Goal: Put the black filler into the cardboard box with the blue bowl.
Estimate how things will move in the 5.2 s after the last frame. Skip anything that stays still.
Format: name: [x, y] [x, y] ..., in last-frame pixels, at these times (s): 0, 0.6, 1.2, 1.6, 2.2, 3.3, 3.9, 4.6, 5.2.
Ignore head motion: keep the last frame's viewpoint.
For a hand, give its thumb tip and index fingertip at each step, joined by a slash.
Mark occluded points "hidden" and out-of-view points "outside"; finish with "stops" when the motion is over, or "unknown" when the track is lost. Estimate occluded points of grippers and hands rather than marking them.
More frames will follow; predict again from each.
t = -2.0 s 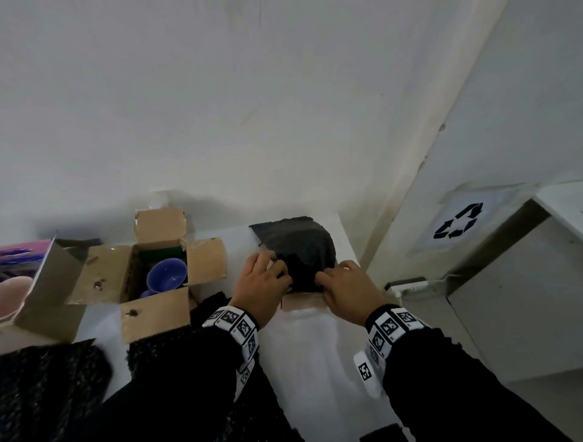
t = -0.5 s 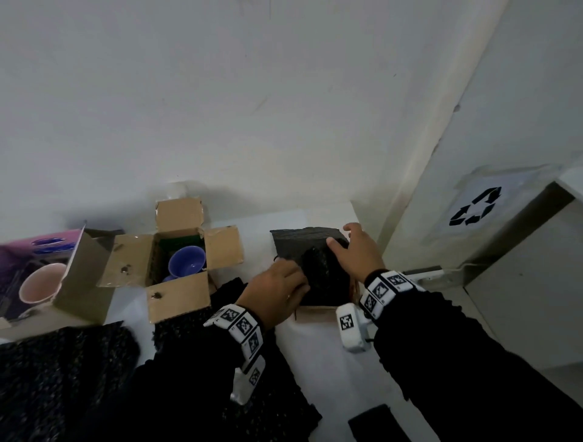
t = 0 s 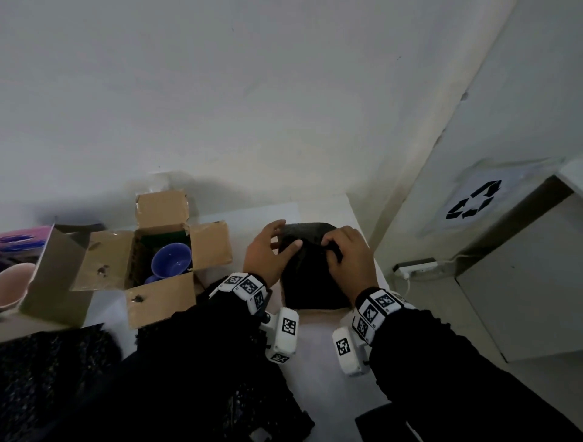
black filler sheet: [310, 264] [311, 264] [311, 274] [313, 276] [310, 281] [311, 275] [314, 269] [308, 278] [305, 276]
left hand: [300, 244]/[286, 223] [301, 276]/[302, 266] [304, 273]/[301, 259] [300, 270]/[299, 255] [299, 272]/[289, 272] [292, 293]/[285, 284] [276, 321]/[287, 314] [308, 297]/[304, 259] [312, 299]/[296, 266]
right hand: [332, 253]/[324, 244] [322, 272]/[315, 262] [318, 264]/[315, 261] [337, 249]/[330, 246] [320, 268]/[324, 270] [326, 300]/[341, 294] [327, 316]/[329, 317] [308, 290]/[312, 262] [322, 280]/[324, 270]

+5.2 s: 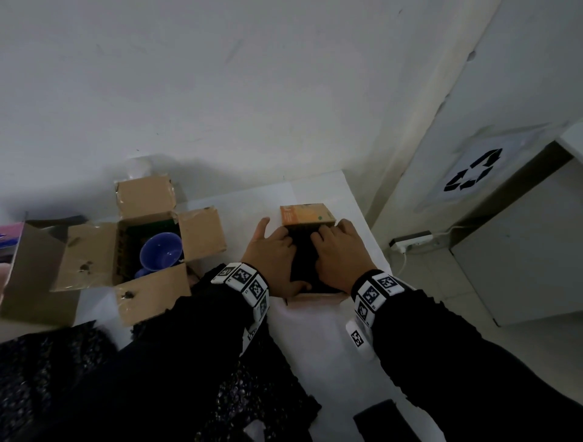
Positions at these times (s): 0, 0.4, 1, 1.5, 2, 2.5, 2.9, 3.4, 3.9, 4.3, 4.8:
black filler sheet: [304, 261] [306, 259] [312, 263] [311, 264] [311, 263] [312, 273] [312, 272] [304, 271] stops
small cardboard box with orange-printed lid: [308, 260] [308, 260] [312, 261] [311, 262] [311, 262] [312, 272] [311, 272] [306, 268] [305, 260] [307, 259] [308, 271]
left hand: [313, 284]/[294, 251] [313, 287]/[294, 249] [295, 252]/[284, 232] [289, 260]/[281, 229] [282, 261]/[279, 227] [294, 271]/[284, 266] [275, 303]/[274, 304] [280, 311]/[282, 303] [291, 302]/[291, 289] [295, 304]/[283, 254] [290, 306]/[278, 263]
right hand: [322, 263]/[323, 253] [317, 264]/[319, 250] [337, 245]/[342, 230] [336, 251]/[344, 234] [343, 261]/[339, 243] [341, 279]/[343, 276] [341, 307]/[340, 300] [333, 303]/[327, 288] [317, 222]/[321, 222] [328, 205]/[322, 207] [326, 259]/[335, 262]

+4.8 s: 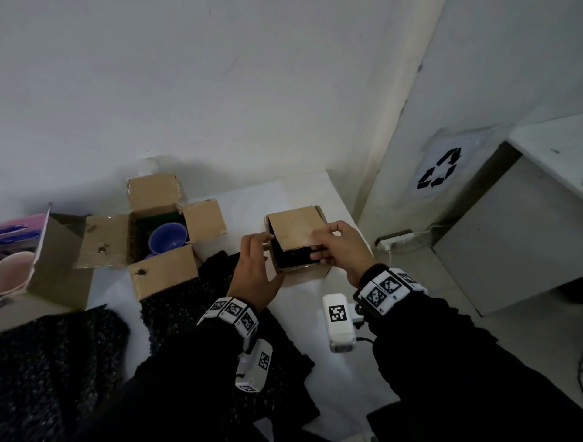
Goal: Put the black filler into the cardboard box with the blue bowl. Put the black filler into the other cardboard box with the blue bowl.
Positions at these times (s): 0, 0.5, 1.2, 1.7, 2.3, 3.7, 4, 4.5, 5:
small cardboard box with orange-printed lid: [298, 242] [299, 244] [302, 244] [299, 242] [298, 240] [296, 215] stops
black bubble wrap piece: hidden hidden hidden hidden hidden [207, 313] [199, 315] [204, 295] [219, 297]
left hand: [283, 276]/[271, 238] [280, 276]/[283, 250] [291, 280]/[290, 256] [306, 271]/[291, 258] [295, 271]/[289, 252] [199, 357]/[182, 335] [182, 344]/[172, 331] [198, 369]/[199, 327] [179, 310]/[180, 307]
right hand: [312, 230]/[320, 233] [321, 258]/[315, 259] [312, 271]/[334, 270] [314, 266]/[340, 255] [308, 266]/[333, 244] [219, 365]/[226, 320] [218, 318]/[225, 306] [228, 280]/[209, 281] [233, 293]/[241, 296]

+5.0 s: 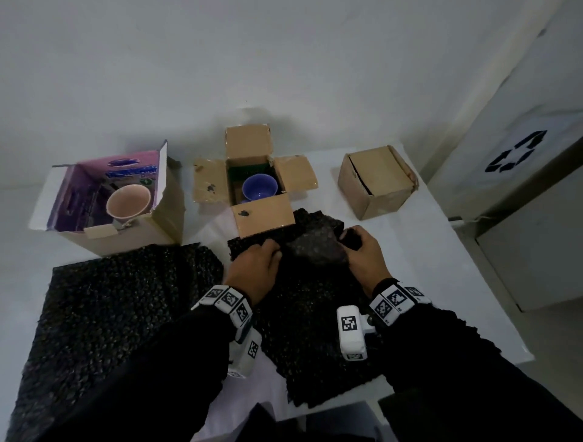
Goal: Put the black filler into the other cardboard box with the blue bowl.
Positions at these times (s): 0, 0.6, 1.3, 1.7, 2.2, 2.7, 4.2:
black bubble wrap piece: [315, 244] [289, 176] [248, 179] [247, 180] [243, 173] [243, 148] [245, 173]
left hand: [279, 251]/[277, 250] [228, 205]/[229, 184] [225, 174]/[227, 165] [241, 192]/[233, 173] [223, 171]/[226, 163] [232, 166]/[222, 137] [251, 198]/[234, 179]
right hand: [330, 242]/[339, 245] [307, 173]/[307, 158] [266, 173]/[265, 165] [270, 184]/[271, 176] [264, 176]/[272, 181] [263, 150]/[262, 140] [258, 165]/[255, 165]

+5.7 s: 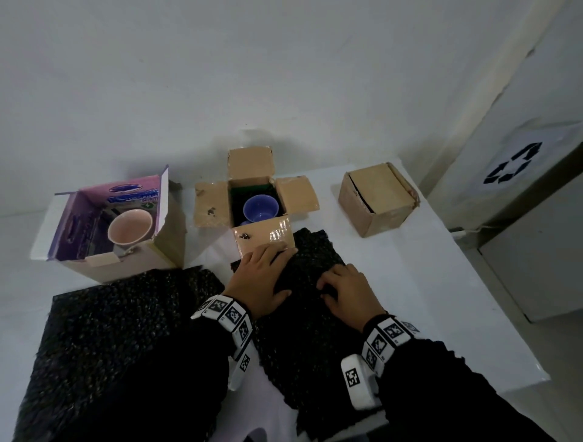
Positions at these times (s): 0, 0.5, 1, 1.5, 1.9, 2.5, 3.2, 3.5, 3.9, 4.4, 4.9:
black bubble wrap piece: [308, 264] [307, 250] [282, 224] [255, 197] [259, 219] [259, 220] [261, 219] [261, 222] [256, 222] hidden hidden
left hand: [291, 295]/[297, 253] [279, 245]/[276, 240] [265, 217]/[254, 215] [245, 209]/[239, 200] [247, 219]/[253, 216] [250, 218]/[254, 216] [247, 219]/[256, 215] [249, 217]/[246, 221] [257, 236]/[248, 215] [250, 245]/[243, 236] [246, 237]/[245, 230]
right hand: [324, 296]/[318, 289] [329, 245]/[330, 242] [287, 244]/[294, 231] [279, 187]/[273, 188] [271, 213]/[259, 216] [277, 211]/[277, 195] [281, 211]/[272, 212] [279, 208]/[281, 215] [269, 221]/[281, 218] [272, 222]/[285, 224] [284, 235]/[279, 216]

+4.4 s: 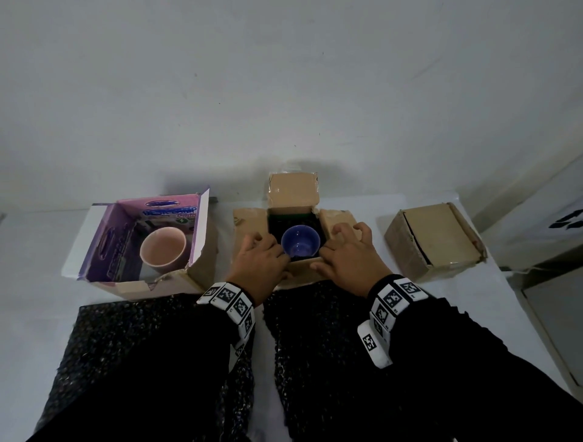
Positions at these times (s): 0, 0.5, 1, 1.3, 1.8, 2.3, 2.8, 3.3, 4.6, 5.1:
black bubble wrap piece: hidden hidden [341, 310] [341, 313] [340, 317] [310, 276] [300, 221] [282, 227] stops
left hand: [286, 282]/[279, 271] [282, 272]/[282, 264] [292, 315]/[298, 284] [322, 353]/[326, 292] [319, 317]/[320, 310] [286, 279]/[289, 266] [265, 265]/[278, 251] [273, 266]/[277, 257] [279, 255]/[272, 258] [274, 270]/[270, 260]
right hand: [314, 262]/[327, 262] [325, 276]/[321, 255] [346, 362]/[363, 337] [360, 336]/[357, 329] [341, 355]/[350, 315] [330, 280]/[341, 276] [323, 212]/[311, 208] [289, 233]/[276, 224] [296, 238]/[289, 233] [296, 238]/[274, 232]

